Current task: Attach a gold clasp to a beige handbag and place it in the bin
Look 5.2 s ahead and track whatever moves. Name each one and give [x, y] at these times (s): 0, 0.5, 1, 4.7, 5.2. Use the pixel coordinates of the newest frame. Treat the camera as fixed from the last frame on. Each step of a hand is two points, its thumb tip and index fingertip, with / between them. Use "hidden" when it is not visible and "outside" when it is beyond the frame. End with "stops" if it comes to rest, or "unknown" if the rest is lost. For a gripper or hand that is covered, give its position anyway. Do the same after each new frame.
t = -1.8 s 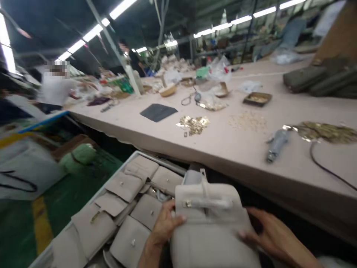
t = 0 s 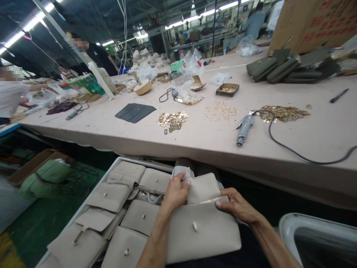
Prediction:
left hand: [188, 182]/[186, 173] [189, 180]/[195, 179] [185, 181]/[188, 175] unknown
right hand: [217, 204]/[209, 203] [210, 181]/[209, 167] [197, 182]/[193, 183] [281, 119]/[281, 118] [286, 118]/[282, 117]

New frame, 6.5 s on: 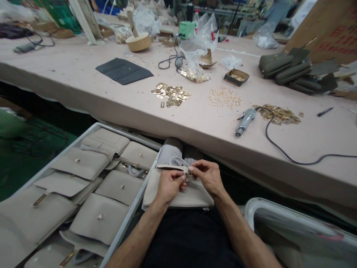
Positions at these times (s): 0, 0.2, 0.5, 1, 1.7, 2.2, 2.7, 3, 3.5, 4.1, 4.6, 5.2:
beige handbag: [181, 190] [179, 191] [180, 191] [179, 190] [181, 192] [182, 195] [183, 194] [183, 193] [183, 193] [184, 195] [180, 205] [187, 236]
gold clasp plate: [189, 172] [186, 173] [186, 176] [186, 176] [187, 174] [191, 171] [189, 171] [187, 170] [189, 172] [192, 174] [185, 184] [189, 207]
left hand: [188, 177]/[189, 177] [188, 178]/[189, 177] [188, 179]/[189, 176] [189, 177]/[187, 177] [189, 173]/[185, 174] [190, 170]/[192, 167] [190, 171]/[192, 171] [189, 169]/[191, 171] [191, 173]/[189, 170] [195, 176]/[194, 171] [188, 184]/[186, 183] [196, 211]/[187, 200]
right hand: [189, 168]/[190, 169] [185, 170]/[187, 172] [184, 171]/[186, 173] [186, 172]/[184, 173] [192, 176]/[185, 175] [192, 165]/[189, 170] [190, 168]/[189, 169] [190, 166]/[188, 169] [190, 167]/[190, 168] [192, 167]/[192, 168] [182, 175]/[181, 181] [184, 194]/[185, 200]

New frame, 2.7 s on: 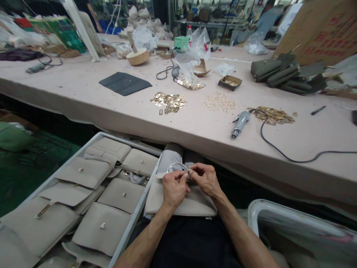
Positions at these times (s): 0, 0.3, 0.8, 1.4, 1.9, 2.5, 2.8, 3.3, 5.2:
beige handbag: [183, 197] [183, 196] [183, 197] [184, 198] [180, 208] [188, 239] [186, 246] [190, 244] hidden
gold clasp plate: [189, 174] [186, 173] [189, 175] [191, 177] [185, 188] [189, 209] [190, 215] [193, 214] hidden
left hand: [189, 174]/[192, 174] [188, 172]/[190, 174] [190, 176]/[189, 173] [194, 179]/[193, 174] [187, 187]/[186, 186] [195, 212]/[187, 203] [196, 218]/[188, 207] [199, 216]/[192, 204] unknown
right hand: [189, 171]/[188, 172] [188, 169]/[187, 172] [189, 170]/[189, 171] [190, 170]/[191, 171] [182, 179]/[181, 185] [184, 196]/[185, 203] [186, 203]/[185, 207] [190, 203]/[187, 208] [174, 110]/[177, 108]

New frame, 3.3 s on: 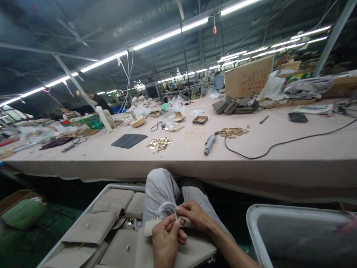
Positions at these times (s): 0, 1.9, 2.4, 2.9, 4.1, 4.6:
beige handbag: [181, 249] hidden hidden [179, 217] [171, 232] [175, 235]
gold clasp plate: [181, 221] hidden hidden [177, 201] [179, 205] [178, 206]
gold clasp backing frame: hidden hidden [164, 146] [163, 142] [178, 205] [178, 204]
right hand: [175, 208]/[178, 221] [162, 148]/[165, 146] [164, 147]/[164, 145] [163, 140]/[163, 141] [183, 211]/[176, 204] [179, 206]/[180, 202]

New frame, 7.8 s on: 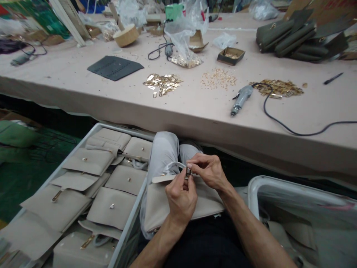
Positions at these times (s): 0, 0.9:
left hand: [193, 176]/[190, 167] [192, 173]/[196, 173]

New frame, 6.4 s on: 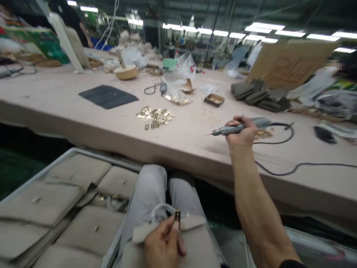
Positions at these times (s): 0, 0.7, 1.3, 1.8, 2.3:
beige handbag: [178, 249] outside outside outside outside
gold clasp plate: [178, 218] [177, 223] [176, 223] [175, 225] [178, 228]
gold clasp backing frame: [178, 217] [177, 222] [176, 222] [175, 224] [178, 227]
gray electric screwdriver: [243, 127] [227, 206] [223, 215] [210, 217] [217, 238]
left hand: [182, 220]/[183, 224] [179, 224]/[180, 222] [179, 224]/[181, 228] [178, 227]/[181, 226] [179, 228]/[183, 233]
right hand: [240, 118]/[243, 121] [207, 199]/[211, 200] [196, 208]/[200, 209] [178, 221]/[187, 230] [182, 263]/[193, 251]

